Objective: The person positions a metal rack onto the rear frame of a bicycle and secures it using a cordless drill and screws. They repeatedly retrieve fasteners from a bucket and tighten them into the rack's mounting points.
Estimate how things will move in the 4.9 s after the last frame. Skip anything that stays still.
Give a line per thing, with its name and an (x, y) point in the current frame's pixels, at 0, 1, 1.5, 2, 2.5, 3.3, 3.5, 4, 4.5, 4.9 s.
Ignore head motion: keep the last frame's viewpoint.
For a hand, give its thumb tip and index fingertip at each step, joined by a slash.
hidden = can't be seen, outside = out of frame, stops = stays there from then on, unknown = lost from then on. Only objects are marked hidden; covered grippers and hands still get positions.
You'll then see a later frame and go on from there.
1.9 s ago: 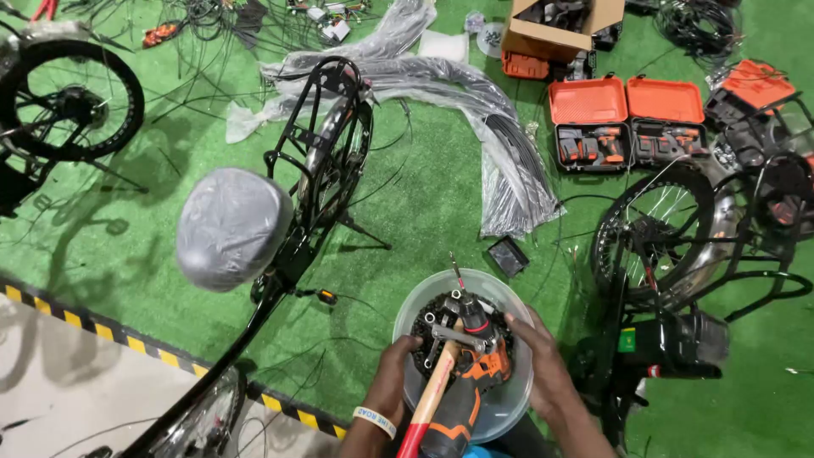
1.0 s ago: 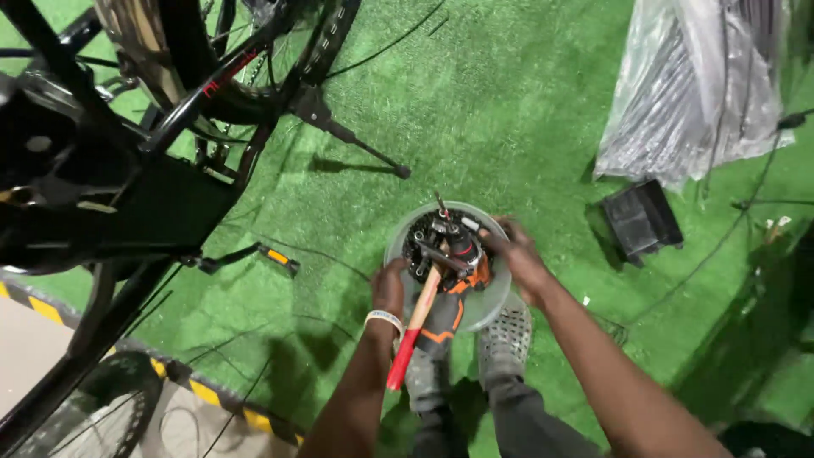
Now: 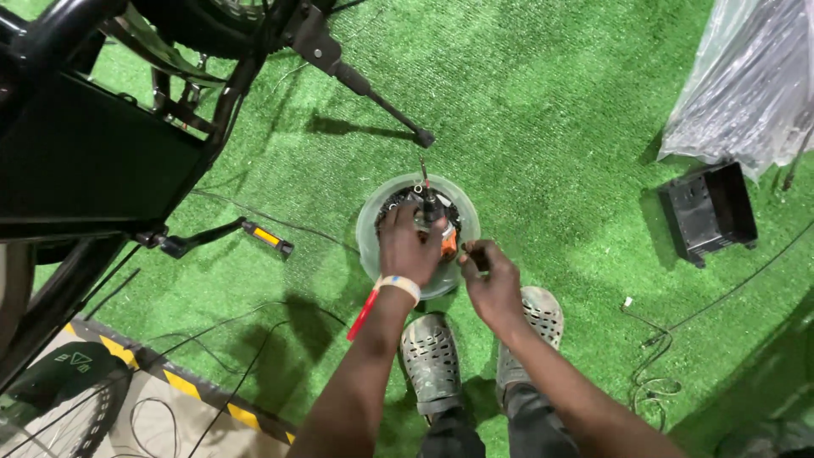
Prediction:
black open box housing: (710, 212) (710, 212) (710, 212) (710, 212) (710, 212) (551, 247) (522, 267) (497, 274) (538, 194) (548, 168)
left hand: (441, 225)/(420, 206) (442, 213)/(441, 196) (453, 217)/(444, 205) (492, 239)/(493, 237) (534, 277)/(530, 281) (562, 270)/(557, 256) (534, 306)/(538, 296) (484, 337)/(480, 319) (398, 244)/(402, 242) (450, 203)/(442, 192)
right hand: (459, 260)/(462, 252) (500, 225)/(500, 223) (553, 239)/(553, 237) (624, 242)/(607, 234) (646, 225)/(672, 215) (605, 377)/(623, 341) (593, 412)/(601, 344) (546, 333)/(581, 252) (614, 197)/(616, 164) (605, 155)/(619, 134)

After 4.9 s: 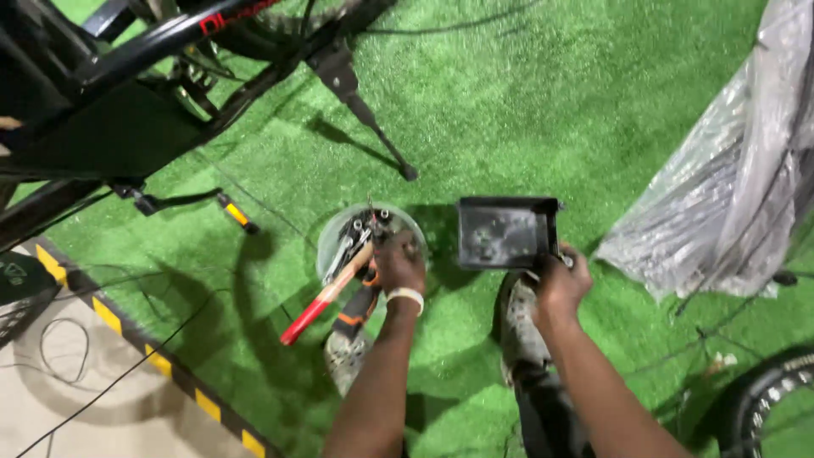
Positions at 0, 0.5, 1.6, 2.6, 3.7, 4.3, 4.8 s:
black open box housing: (507, 234) (484, 222) (580, 241) outside outside (642, 50) (610, 13)
left hand: (413, 244)/(409, 232) (405, 250)/(408, 249) unknown
right hand: (544, 255)/(560, 242) (524, 234)/(532, 222) outside unknown

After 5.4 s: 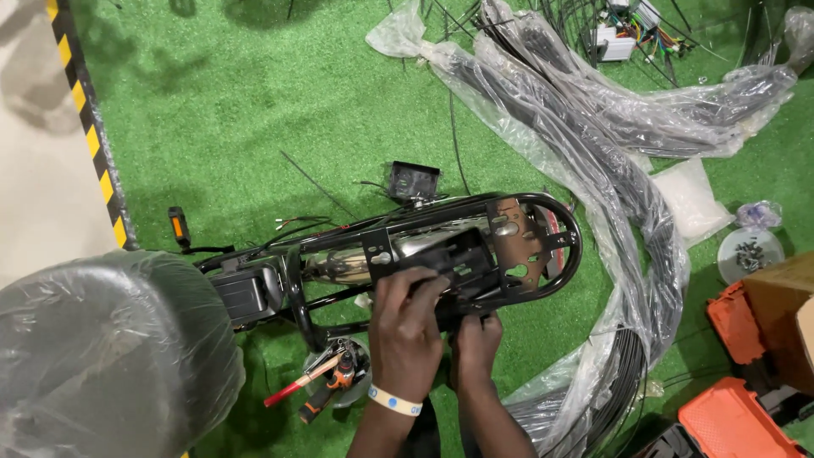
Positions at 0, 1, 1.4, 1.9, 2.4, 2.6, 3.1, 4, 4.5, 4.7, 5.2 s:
left hand: (412, 310)/(445, 278) (373, 275)/(364, 264) (369, 261)/(382, 231) (361, 302)/(356, 293) (374, 262)/(375, 263) (381, 254)/(392, 249) (390, 232)/(383, 239) (394, 233)/(385, 235) (392, 236)/(360, 250) (392, 235)/(386, 234) (387, 236)/(380, 240)
right hand: (464, 313)/(461, 302) (469, 318)/(484, 297) (443, 320)/(453, 292) (453, 320)/(462, 294) (453, 317)/(475, 281) (441, 313)/(452, 294) (493, 300)/(501, 305) (495, 279)/(485, 264) (449, 313)/(454, 308) (420, 314)/(431, 299) (437, 304)/(447, 282)

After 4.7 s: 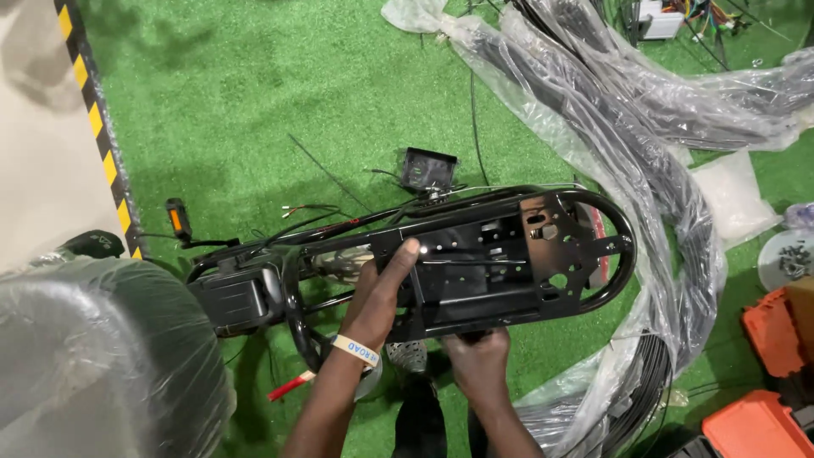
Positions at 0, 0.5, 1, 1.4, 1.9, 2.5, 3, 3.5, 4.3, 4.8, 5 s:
left hand: (410, 247)/(401, 241) (405, 248)/(393, 246) (406, 244)/(404, 247) (405, 247)/(405, 245) (407, 249)/(406, 237) (422, 247)/(407, 244) (417, 250)/(429, 252) (417, 252)/(428, 254) (423, 260)/(415, 264) (425, 261)/(405, 282) (421, 255)/(387, 277)
right hand: (437, 329)/(449, 312) (455, 318)/(467, 293) (490, 332)/(524, 300) (524, 317)/(527, 292) (514, 304)/(516, 294) (511, 312)/(518, 311) (508, 305)/(516, 284) (528, 314)/(523, 306) (525, 312)/(527, 298) (534, 316)/(540, 312) (534, 323)/(548, 334)

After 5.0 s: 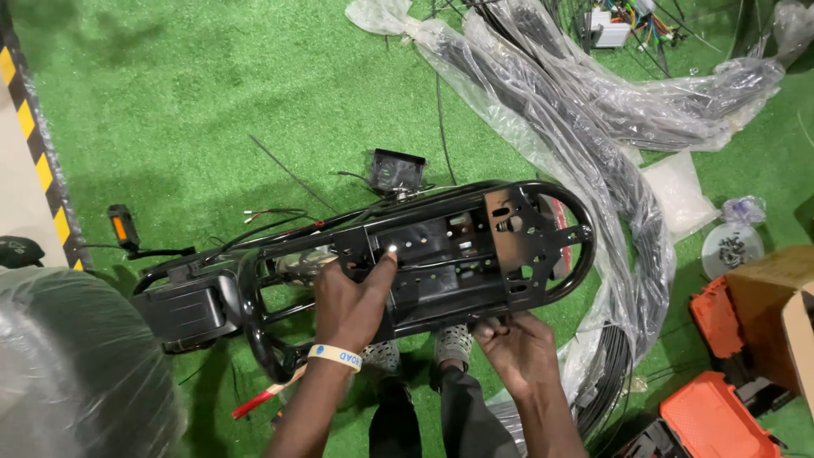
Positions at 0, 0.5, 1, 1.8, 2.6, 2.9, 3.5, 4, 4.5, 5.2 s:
black open box housing: (438, 270) (436, 269) (439, 266) (448, 262) (470, 262) (468, 261) (451, 263) (441, 269) stops
left hand: (391, 254)/(357, 278) (398, 258)/(366, 264) (402, 254)/(339, 258) (379, 248)/(369, 242) (363, 238)/(375, 272) (363, 245)/(381, 289) (354, 235)/(375, 262) (348, 278)/(336, 263) (345, 331)/(346, 311) (342, 335)/(342, 313)
right hand: (505, 319)/(518, 329) (529, 289)/(532, 269) (535, 270)/(527, 257) (527, 275)/(522, 268) (533, 282)/(531, 277) (538, 269)/(537, 264) (545, 297)/(545, 293) (450, 389)/(447, 377) (380, 355)/(370, 327) (359, 337)/(361, 330)

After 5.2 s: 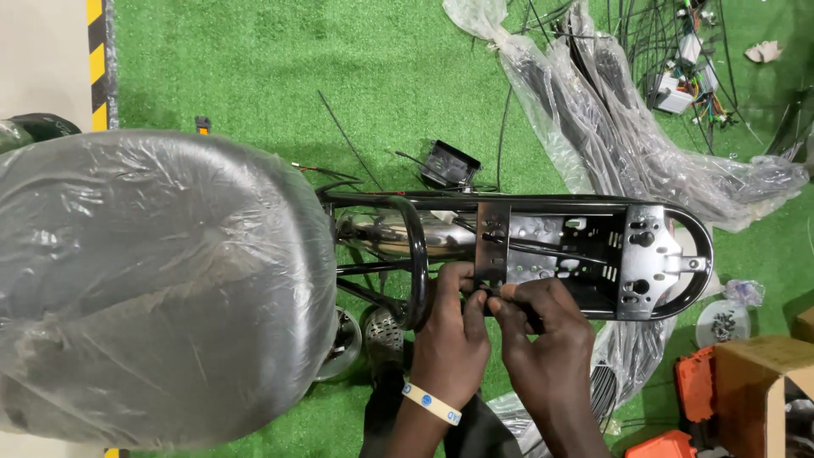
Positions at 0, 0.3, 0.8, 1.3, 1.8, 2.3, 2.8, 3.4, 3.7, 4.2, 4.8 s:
orange and black cordless drill: (314, 356) (314, 356) (314, 356) (314, 356) (304, 361) (312, 391) (367, 412) (381, 382) (380, 372) (366, 381) (426, 456)
left hand: (477, 296)/(477, 276) (476, 302)/(478, 281) (482, 336)/(476, 305) (390, 398)/(386, 389) (286, 394)/(267, 387) (291, 422)/(292, 431) (340, 451)/outside (327, 338)/(319, 343) (322, 345)/(320, 343) (312, 358)/(314, 354) (363, 428)/(358, 412)
right hand: (497, 302)/(501, 295) (495, 304)/(500, 298) (504, 321)/(509, 311) (469, 377)/(473, 379) (339, 397)/(333, 398) (328, 439)/(328, 443) (340, 425)/(344, 428) (354, 382)/(345, 386) (353, 378)/(345, 379) (339, 405)/(332, 401) outside

